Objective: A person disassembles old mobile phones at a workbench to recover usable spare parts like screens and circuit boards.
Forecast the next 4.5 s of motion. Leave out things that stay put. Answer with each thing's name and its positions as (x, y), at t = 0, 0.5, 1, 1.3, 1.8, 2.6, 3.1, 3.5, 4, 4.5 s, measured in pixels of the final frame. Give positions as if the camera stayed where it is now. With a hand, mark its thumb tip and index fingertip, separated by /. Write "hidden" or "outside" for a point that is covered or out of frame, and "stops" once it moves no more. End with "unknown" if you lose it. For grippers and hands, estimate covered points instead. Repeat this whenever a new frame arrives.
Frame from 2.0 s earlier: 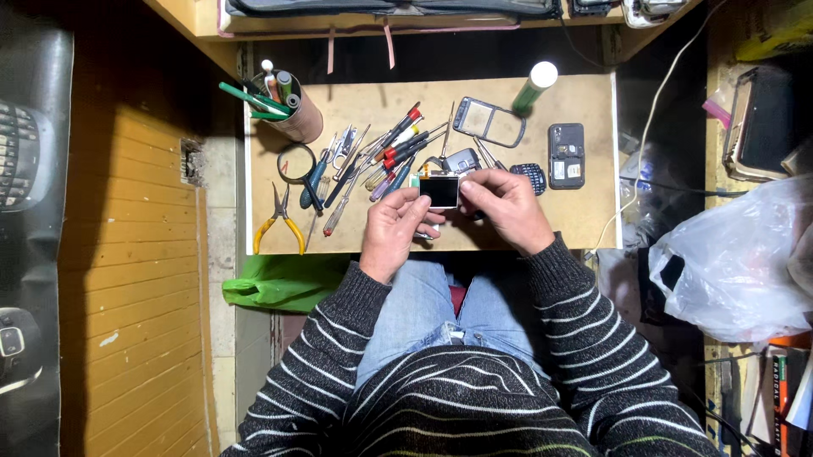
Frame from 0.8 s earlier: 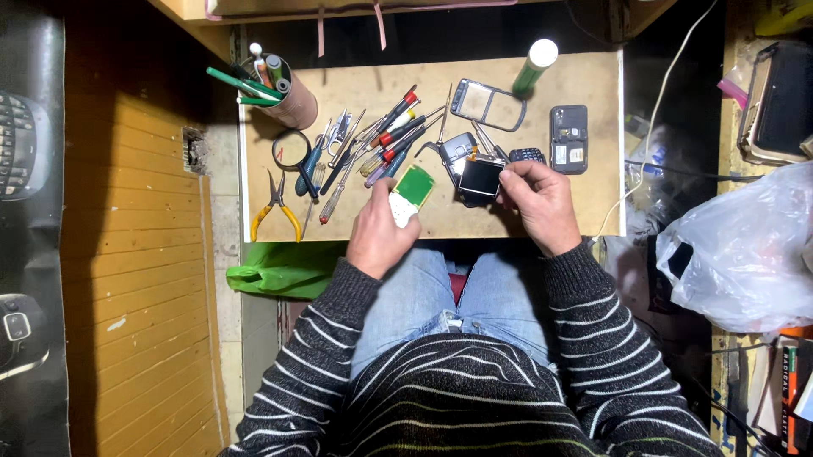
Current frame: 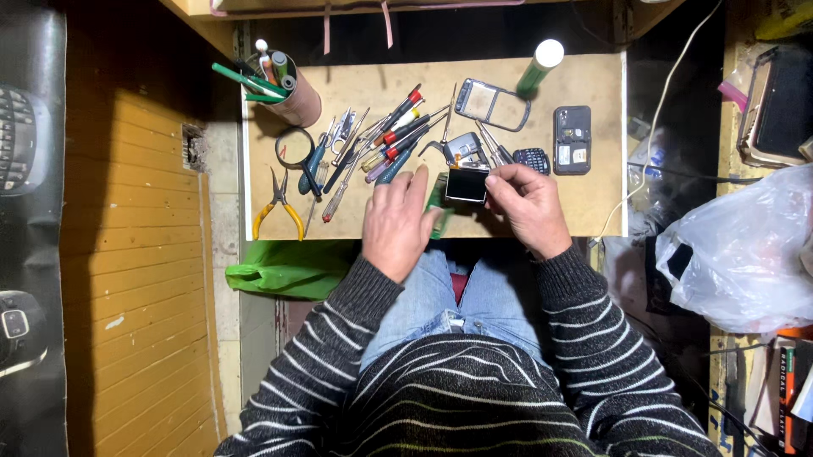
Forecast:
small black LCD screen: (466, 185) (463, 185) (454, 202) (471, 224) (502, 209) (486, 206) (431, 202) (435, 198) (440, 192) (440, 192)
green circuit board with white key membrane: (438, 204) (444, 192) (444, 192) (444, 192) (453, 202) (413, 181) (380, 173) (380, 179) (376, 175) (369, 176)
left hand: (436, 208)/(425, 174) (434, 206)/(429, 186) (466, 228)/(439, 183) (480, 249)/(461, 195) (460, 226)/(431, 187) (395, 181)/(438, 169) (370, 178)/(409, 154) (380, 186)/(407, 154) (377, 185)/(411, 160) (375, 184)/(414, 151)
right hand: (490, 181)/(489, 182) (485, 181)/(482, 182) (469, 205)/(466, 188) (482, 231)/(475, 201) (512, 210)/(505, 185) (488, 218)/(490, 193) (431, 219)/(432, 196) (415, 194)/(419, 177) (409, 214)/(409, 205) (409, 218)/(404, 206)

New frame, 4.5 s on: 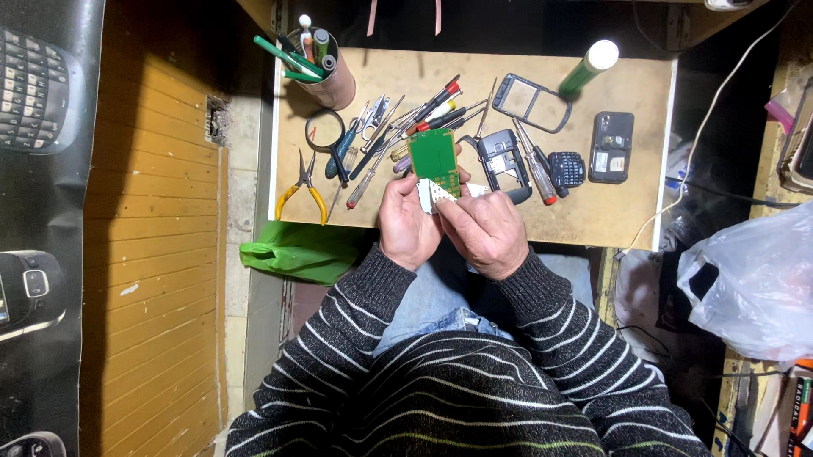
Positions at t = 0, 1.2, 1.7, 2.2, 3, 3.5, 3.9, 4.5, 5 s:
small black LCD screen: (476, 190) (476, 190) (476, 190) (476, 190) (476, 190) (476, 190) (463, 200) (497, 185) (480, 181)
green circuit board with white key membrane: (434, 170) (436, 172) (435, 171) (435, 172) (439, 179) (414, 155) (416, 169) (422, 175) (447, 187)
left hand: (409, 175)/(452, 145) (410, 176)/(452, 145) (410, 177)/(452, 147) (412, 179)/(453, 148) (417, 179)/(446, 150) (416, 173)/(417, 152) (416, 178)/(420, 160) (431, 177)/(422, 158) (443, 184)/(441, 169)
right hand: (442, 214)/(439, 201) (445, 211)/(442, 199) (442, 213)/(440, 202) (441, 213)/(437, 204) (461, 184)/(465, 180) (483, 190)/(488, 174) (470, 220)/(482, 187) (501, 196)/(488, 175) (500, 175)/(487, 173)

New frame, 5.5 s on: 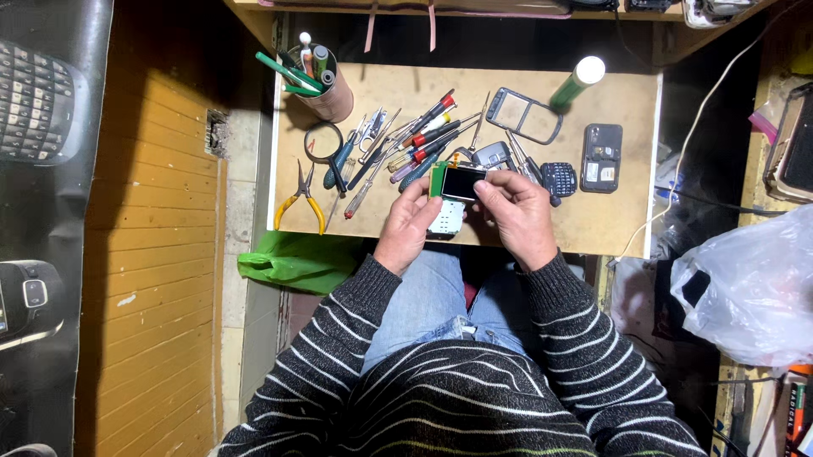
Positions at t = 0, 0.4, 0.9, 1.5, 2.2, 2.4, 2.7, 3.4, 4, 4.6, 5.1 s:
small black LCD screen: (464, 183) (467, 184) (462, 187) (471, 185) (482, 166) (478, 170) (453, 173) (464, 170) (433, 186) (493, 201) (505, 207)
green circuit board with white key membrane: (446, 202) (447, 201) (451, 205) (452, 206) (438, 197) (439, 198) (435, 198) (445, 197) (420, 211) (457, 214) (464, 224)
dark phone mid-frame housing: (494, 159) (494, 159) (494, 159) (494, 159) (494, 159) (511, 171) (501, 172) (477, 185) (480, 178) (476, 185) (478, 186)
left hand: (441, 200)/(445, 181) (437, 196)/(444, 177) (439, 193)/(448, 178) (450, 196)/(454, 183) (428, 184)/(434, 175) (426, 184)/(434, 176) (422, 183)/(429, 177) (427, 183)/(431, 169) (403, 192)/(407, 181) (440, 213)/(451, 203) (453, 223)/(461, 215)
right hand: (479, 185)/(481, 179) (483, 179)/(482, 178) (475, 185)/(474, 179) (470, 185)/(476, 178) (530, 207)/(538, 195) (497, 214)/(515, 192) (490, 209)/(505, 198) (484, 210)/(481, 203) (495, 205)/(487, 198) (489, 209)/(477, 203) (492, 206)/(481, 198)

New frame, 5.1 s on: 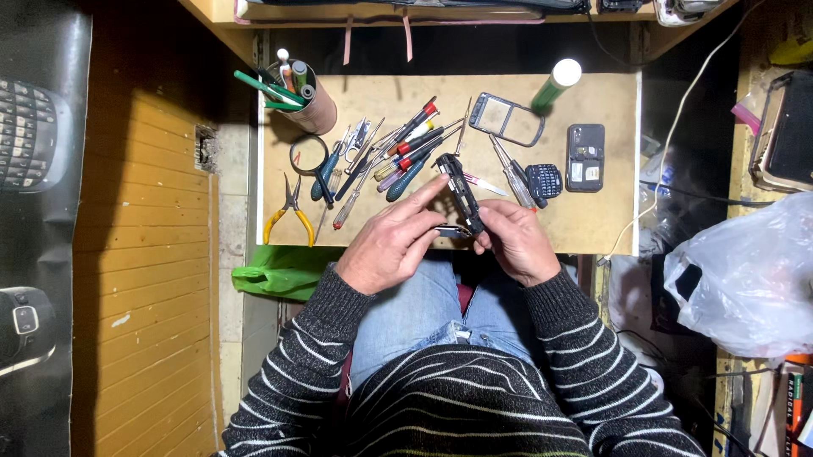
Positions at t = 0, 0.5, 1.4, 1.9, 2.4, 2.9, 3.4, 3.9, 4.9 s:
small black LCD screen: (451, 230) (434, 210) (438, 179) (433, 176) (452, 181) (455, 189) (455, 195) (447, 190) (451, 180)
green circuit board with white key membrane: (448, 231) (429, 222) (437, 198) (437, 201) (446, 200) (453, 209) (452, 215) (446, 210) (442, 205)
dark phone mid-frame housing: (460, 193) (467, 178) (453, 180) (449, 183) (454, 189) (458, 193) (459, 201) (463, 195) (456, 186)
black QWERTY keypad: (544, 180) (544, 180) (544, 180) (544, 180) (544, 180) (544, 180) (544, 180) (544, 180) (460, 213)
left hand: (438, 231)/(445, 222) (418, 214)/(427, 205) (430, 188)/(413, 169) (423, 194)/(410, 168) (439, 186)/(434, 169) (436, 189)/(442, 177) (454, 191)/(460, 179) (445, 184)/(450, 179) (427, 171)/(449, 165)
right hand: (479, 210)/(469, 203) (485, 201)/(478, 193) (459, 211)/(456, 200) (444, 226)/(447, 206) (460, 219)/(462, 205) (471, 197)/(473, 190) (468, 202)/(471, 201) (539, 197)/(540, 183) (448, 234)/(472, 200)

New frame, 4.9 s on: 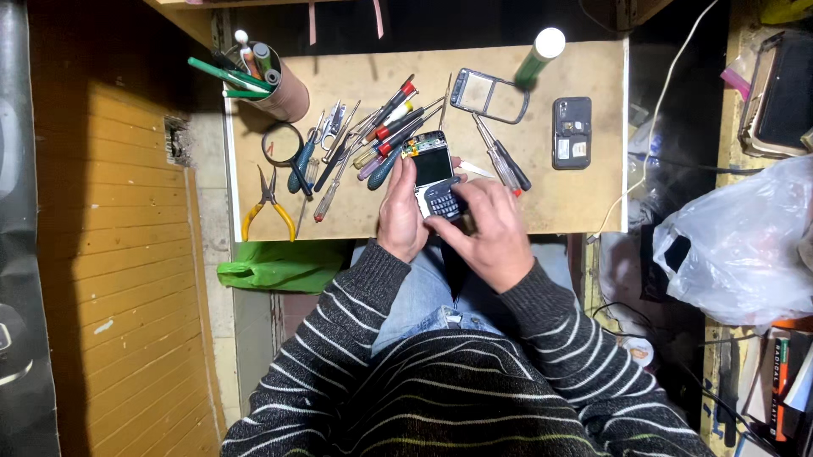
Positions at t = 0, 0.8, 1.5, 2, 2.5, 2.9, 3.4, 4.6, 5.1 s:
small black LCD screen: (432, 166) (428, 170) (420, 164) (412, 169) (428, 174) (441, 169) (499, 164) (481, 176) (481, 176)
green circuit board with white key membrane: (423, 193) (429, 186) (422, 182) (415, 186) (424, 192) (422, 182) (425, 178) (424, 171) (408, 176)
dark phone mid-frame housing: (434, 174) (433, 178) (424, 174) (418, 178) (429, 185) (427, 184) (428, 180) (428, 174) (413, 172)
black QWERTY keypad: (442, 201) (430, 206) (420, 200) (416, 206) (424, 211) (426, 211) (425, 207) (430, 198) (495, 154)
grey phone front bezel: (489, 95) (489, 92) (472, 119) (450, 161) (434, 152) stops
left hand: (406, 158)/(429, 150) (408, 159)/(420, 150) (396, 158)/(403, 145) (391, 156)/(406, 141) (408, 162)/(420, 146) (406, 161)/(417, 146) (399, 158)/(417, 143) (393, 152)/(399, 136) (382, 152)/(396, 134)
right hand: (431, 223)/(454, 187) (504, 124)/(503, 115) (512, 135)/(511, 136) (479, 179)/(476, 179) (455, 177)/(460, 163) (462, 161)/(461, 161) (522, 153)/(518, 150) (439, 199)/(450, 182) (509, 150)/(516, 145)

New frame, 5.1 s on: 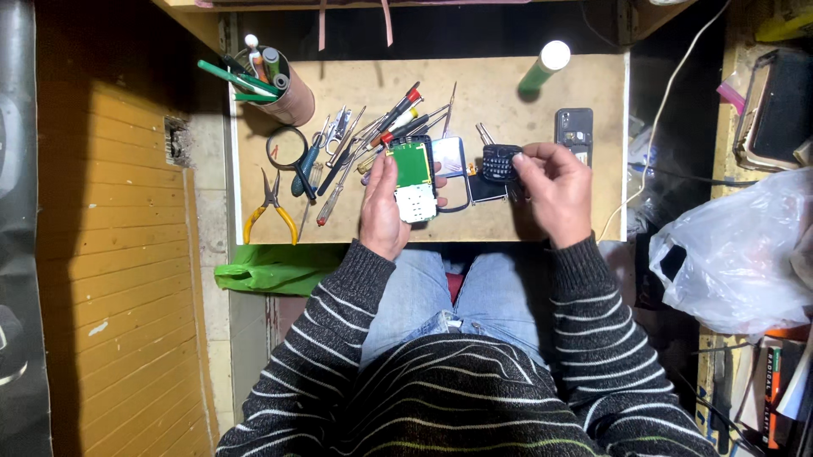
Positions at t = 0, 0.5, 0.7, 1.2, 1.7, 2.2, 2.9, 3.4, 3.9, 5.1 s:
green circuit board with white key membrane: (413, 183) (426, 185) (434, 183) (442, 171) (454, 177) (479, 174) (477, 175) (483, 171) (483, 169) (517, 188)
dark phone mid-frame housing: (418, 179) (428, 180) (436, 179) (423, 174) (422, 169) (420, 174) (412, 188) (413, 189) (414, 188) (420, 186)
left hand: (388, 159)/(402, 142) (399, 162)/(417, 141) (412, 167)/(426, 143) (418, 171)/(419, 144) (411, 166)/(410, 144) (397, 162)/(408, 144) (404, 183)/(397, 165) (408, 187)/(392, 177) (410, 190)/(392, 177) (410, 195)/(402, 173)
right hand: (513, 160)/(520, 155) (505, 161)/(513, 151) (467, 178)/(481, 155) (438, 202)/(454, 163) (465, 175)/(455, 168) (486, 166)/(478, 168) (489, 164)/(478, 159) (502, 164)/(489, 161) (502, 163)/(488, 159) (534, 182)/(535, 175)

